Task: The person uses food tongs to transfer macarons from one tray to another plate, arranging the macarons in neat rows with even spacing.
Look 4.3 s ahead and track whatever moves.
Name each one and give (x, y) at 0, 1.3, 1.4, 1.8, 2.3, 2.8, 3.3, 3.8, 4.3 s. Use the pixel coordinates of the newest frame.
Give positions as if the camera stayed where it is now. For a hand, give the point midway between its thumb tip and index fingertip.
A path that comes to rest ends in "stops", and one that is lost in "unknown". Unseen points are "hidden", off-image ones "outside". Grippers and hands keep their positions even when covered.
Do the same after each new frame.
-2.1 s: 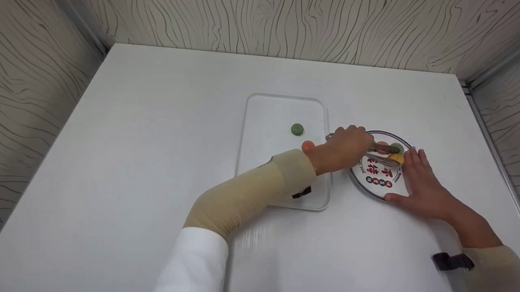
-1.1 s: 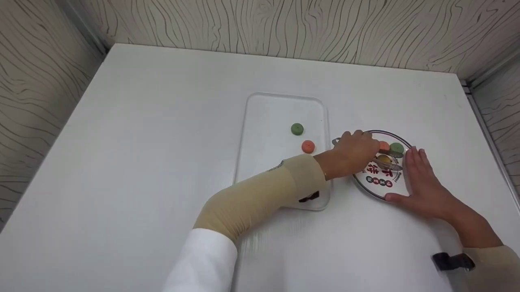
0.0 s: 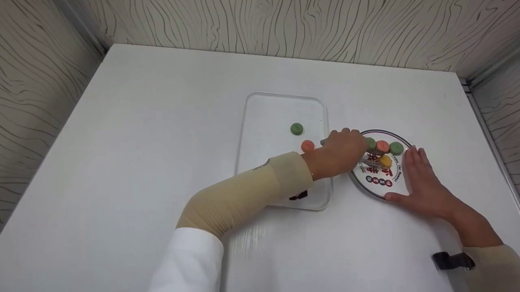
metal food tongs: (357, 152) (375, 159) (375, 159) (376, 157) (377, 145) (362, 130) (343, 123) (327, 120) (305, 117)
yellow macaron: (385, 161) (398, 161) stops
left hand: (366, 162) (378, 167) (378, 167) (378, 166) (376, 156) (365, 139) (347, 132) (330, 131) (310, 128)

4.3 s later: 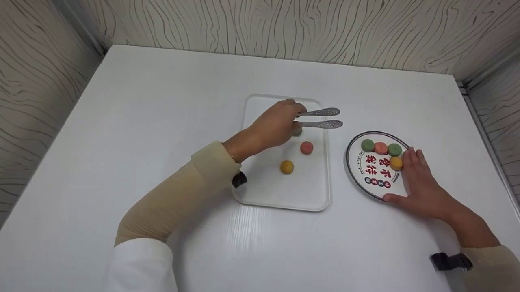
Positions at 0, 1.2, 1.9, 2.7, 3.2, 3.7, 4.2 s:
metal food tongs: (304, 118) (269, 133) (258, 146) (253, 160) stops
left hand: (309, 130) (273, 143) (263, 155) (258, 168) stops

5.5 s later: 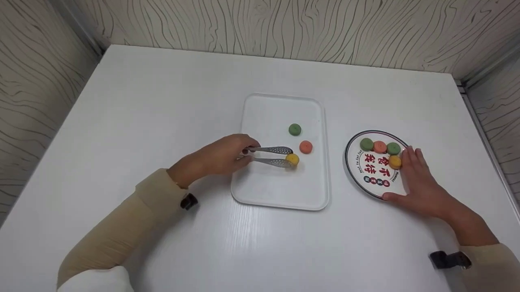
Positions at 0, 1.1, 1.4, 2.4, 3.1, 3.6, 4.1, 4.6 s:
metal food tongs: (258, 154) (276, 144) (283, 141) (310, 136) (325, 141) (338, 144) (345, 147) (349, 152)
yellow macaron: (292, 160) (311, 151) (319, 147) (345, 143) (360, 149) (371, 152) (375, 154) (378, 159)
left hand: (261, 162) (280, 152) (288, 149) (311, 143) (328, 148) (341, 150) (347, 153) (352, 157)

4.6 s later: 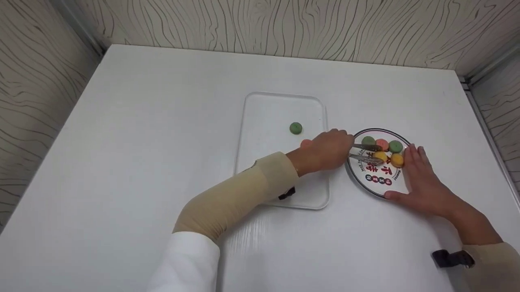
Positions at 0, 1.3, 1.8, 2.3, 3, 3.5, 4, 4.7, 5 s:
metal food tongs: (351, 151) (356, 152) (359, 150) (361, 145) (345, 139) (334, 133) (319, 130) (300, 125) (294, 123)
left hand: (354, 156) (358, 158) (363, 157) (363, 152) (347, 145) (337, 140) (323, 139) (306, 134) (300, 133)

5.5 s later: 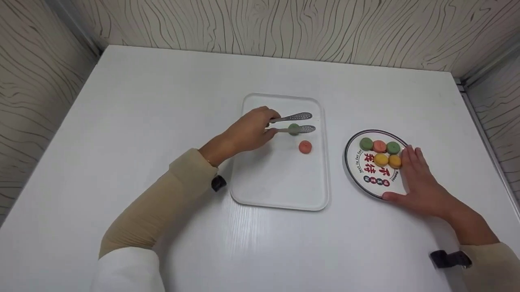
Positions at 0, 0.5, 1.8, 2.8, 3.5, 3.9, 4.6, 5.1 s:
metal food tongs: (278, 124) (269, 125) (263, 130) (263, 131) (264, 131) (264, 130) stops
left hand: (285, 133) (276, 133) (271, 138) (270, 139) (270, 139) (271, 138) stops

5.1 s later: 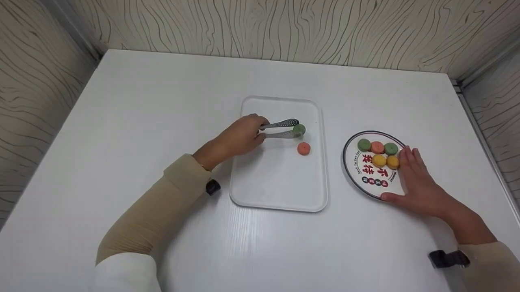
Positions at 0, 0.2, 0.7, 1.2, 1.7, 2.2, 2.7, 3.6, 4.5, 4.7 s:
metal food tongs: (266, 131) (269, 131) (277, 131) (286, 132) (296, 134) (309, 137) (319, 139) (336, 148) stops
green macaron: (299, 130) (301, 130) (310, 132) (319, 134) (330, 135) (343, 140) (352, 144) (366, 155) (361, 159) (362, 159)
left hand: (273, 139) (276, 140) (283, 140) (292, 141) (301, 142) (313, 146) (322, 146) (338, 154) (339, 157) (339, 158)

